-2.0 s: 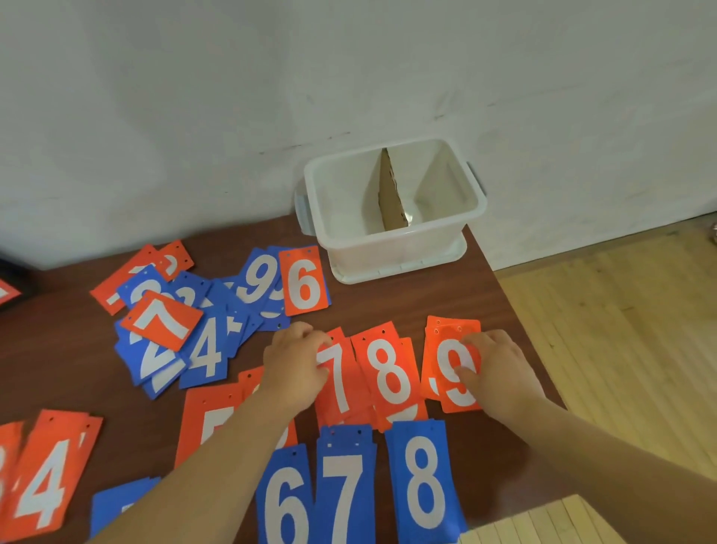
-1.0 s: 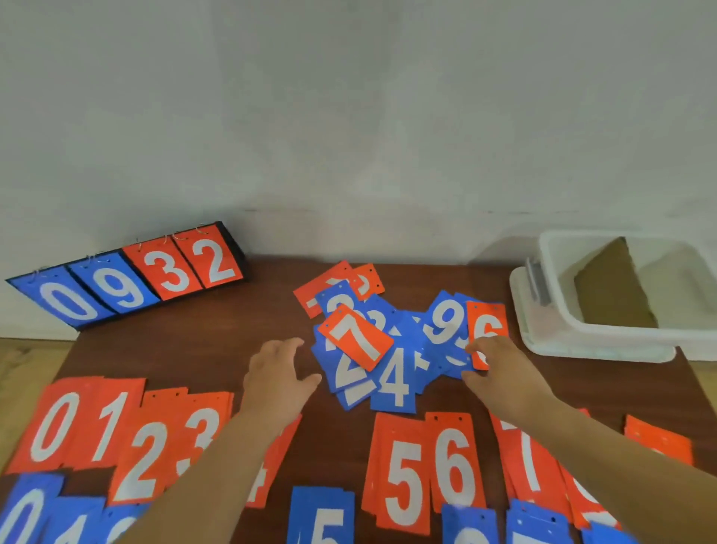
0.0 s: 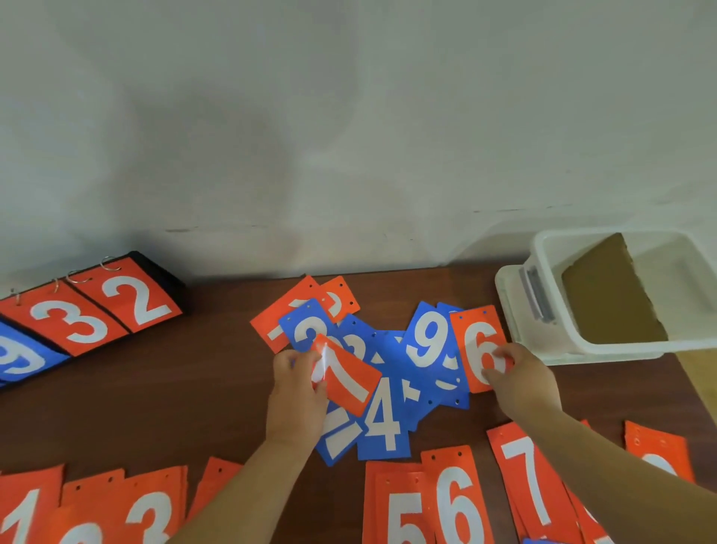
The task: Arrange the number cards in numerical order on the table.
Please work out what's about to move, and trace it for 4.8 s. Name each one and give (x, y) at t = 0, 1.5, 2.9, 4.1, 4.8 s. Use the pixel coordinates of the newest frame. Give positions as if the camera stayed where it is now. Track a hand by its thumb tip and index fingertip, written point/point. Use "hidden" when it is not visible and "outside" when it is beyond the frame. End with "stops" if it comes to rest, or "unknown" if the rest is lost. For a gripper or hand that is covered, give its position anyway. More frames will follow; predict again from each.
red 7 card: (344, 376) outside (544, 492) (532, 488) (532, 488)
red 6 card: (482, 349) (582, 533) (466, 504) stops
blue 3 card: (308, 328) (308, 328) (308, 328) (312, 333) (344, 350)
blue 9 card: hidden (509, 365) (509, 365) (494, 354) (524, 374)
left hand: (329, 378)/(317, 350) outside (510, 482)/(518, 445) (349, 347)/(300, 323) (349, 370)/(343, 348)
right hand: (486, 365)/(494, 355) outside (581, 508)/(580, 506) (497, 380)/(502, 371) (543, 401)/(538, 388)

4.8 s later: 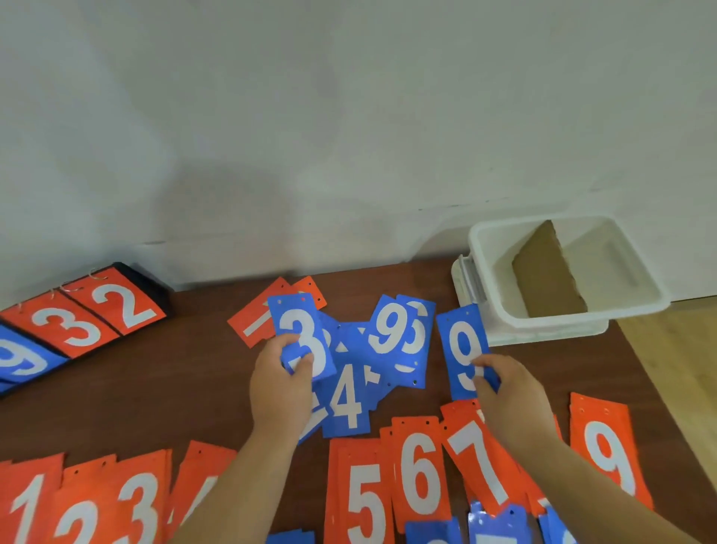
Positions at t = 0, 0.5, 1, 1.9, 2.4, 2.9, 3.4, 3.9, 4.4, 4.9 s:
blue 3 card: (303, 338) (421, 469) outside outside outside outside stops
blue 9 card: (466, 351) (592, 489) outside hidden hidden hidden (633, 515) (633, 515) hidden hidden
blue 4 card: (346, 397) (346, 397) (346, 397) (346, 397) (346, 397) (346, 397) (346, 397) (346, 397) (343, 391) (360, 378)
left hand: (304, 354)/(298, 335) (417, 495)/(428, 468) outside outside outside outside outside/(163, 529) (277, 514)/(242, 470) (314, 368)/(289, 336) (305, 365)/(303, 343)
right hand: (479, 373)/(475, 362) (627, 543)/(616, 508) outside outside outside outside (351, 537)/(357, 487) (409, 467)/(410, 433) (340, 397)/(360, 365) (367, 371)/(370, 356)

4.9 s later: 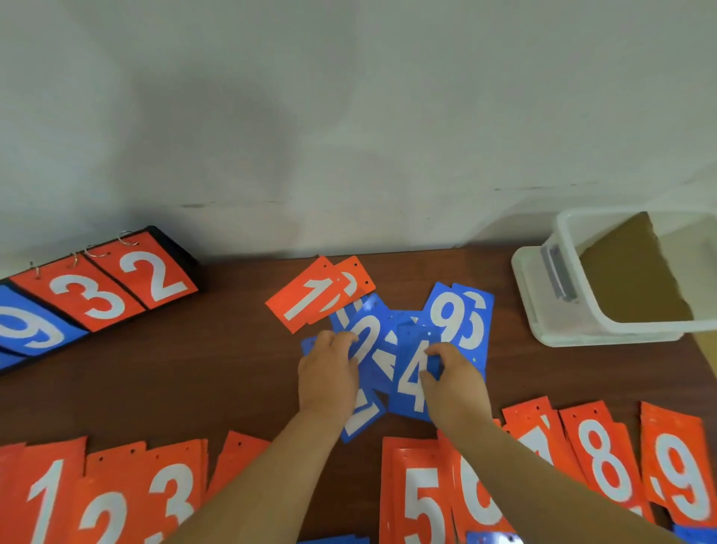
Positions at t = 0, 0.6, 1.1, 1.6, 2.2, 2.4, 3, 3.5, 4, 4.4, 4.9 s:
blue 0 card: (361, 339) (295, 540) outside outside outside outside outside outside stops
blue 4 card: (417, 374) (491, 502) outside outside outside stops
left hand: (356, 355)/(353, 331) outside outside outside outside outside outside outside outside (336, 509)/(306, 461) (317, 317)/(301, 291)
right hand: (426, 367)/(430, 350) (524, 509)/(517, 476) outside outside outside outside outside outside/(331, 537) outside/(615, 498) (547, 471)/(547, 410) (449, 325)/(456, 300)

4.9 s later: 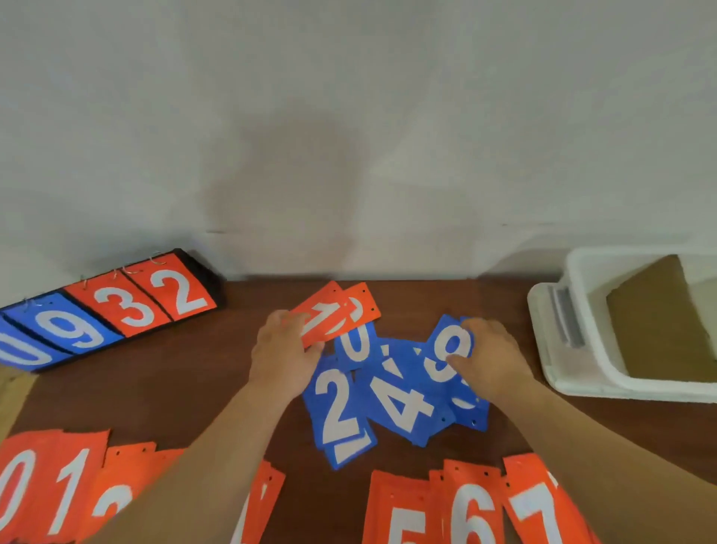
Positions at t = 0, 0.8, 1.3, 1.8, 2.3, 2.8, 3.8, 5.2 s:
red 1 card: (317, 315) (302, 326) (409, 470) outside outside outside outside (69, 488)
blue 6 card: (448, 351) (455, 342) (564, 476) outside outside outside outside outside
left hand: (317, 341)/(306, 314) (302, 336)/(305, 318) (429, 520)/(420, 490) outside outside outside outside (19, 505)/(24, 502)
right hand: (450, 361)/(461, 335) (484, 347)/(478, 309) (626, 504)/(611, 480) outside outside outside outside (97, 504)/(91, 486)

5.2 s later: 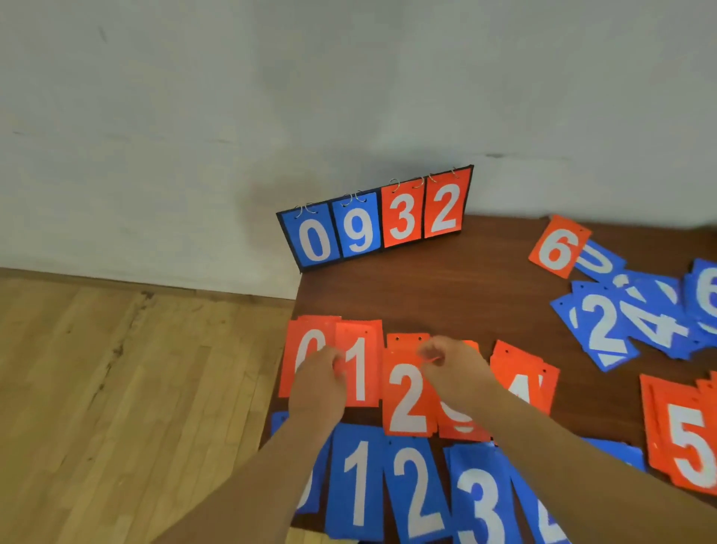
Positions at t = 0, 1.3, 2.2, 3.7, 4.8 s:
blue 2 card: (602, 323) (602, 323) (605, 310) outside (583, 519)
blue 6 card: (706, 292) (706, 292) (704, 293) outside (648, 377)
left hand: (341, 365)/(345, 363) outside/(673, 351) (633, 327)/(596, 292) outside (552, 493)/(548, 459)
right hand: (427, 366)/(416, 353) outside (707, 305)/outside outside outside

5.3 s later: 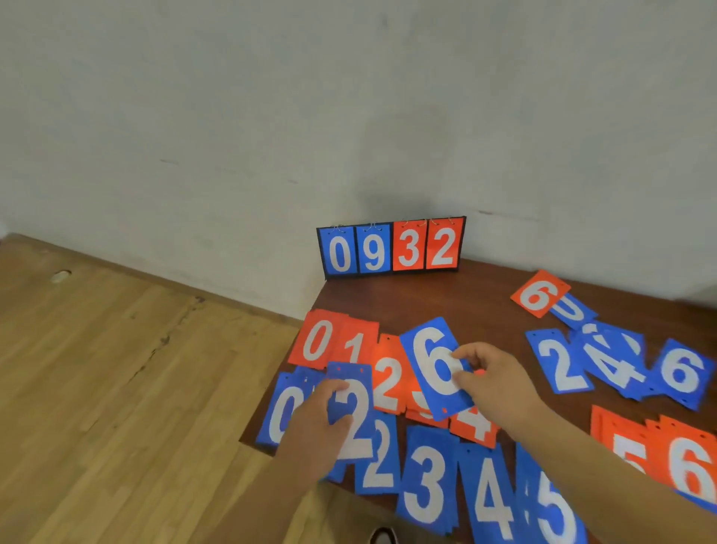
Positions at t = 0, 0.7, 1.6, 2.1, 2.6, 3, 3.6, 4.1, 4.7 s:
blue 2 card: (351, 413) (375, 454) stops
blue 6 card: (437, 366) (470, 424) outside outside outside outside outside outside hidden
blue 2 card: (559, 361) (559, 361) (559, 361) (559, 361) (559, 361) (556, 363) (553, 351) (614, 370) (600, 530)
blue 6 card: (681, 372) (681, 372) (681, 372) (681, 372) (681, 372) (682, 370) (678, 369) outside outside
left hand: (346, 413)/(349, 386) (379, 453)/(375, 426) (661, 517)/(646, 473) (636, 504)/(609, 458) (602, 402)/(569, 359) (574, 353)/(527, 319) (560, 340)/(546, 315) (620, 357)/(616, 320) (612, 509)/(605, 474)
right hand: (456, 372)/(452, 362) (480, 425)/(483, 413) outside outside outside (685, 377)/(710, 365) (678, 369)/(703, 344) outside outside

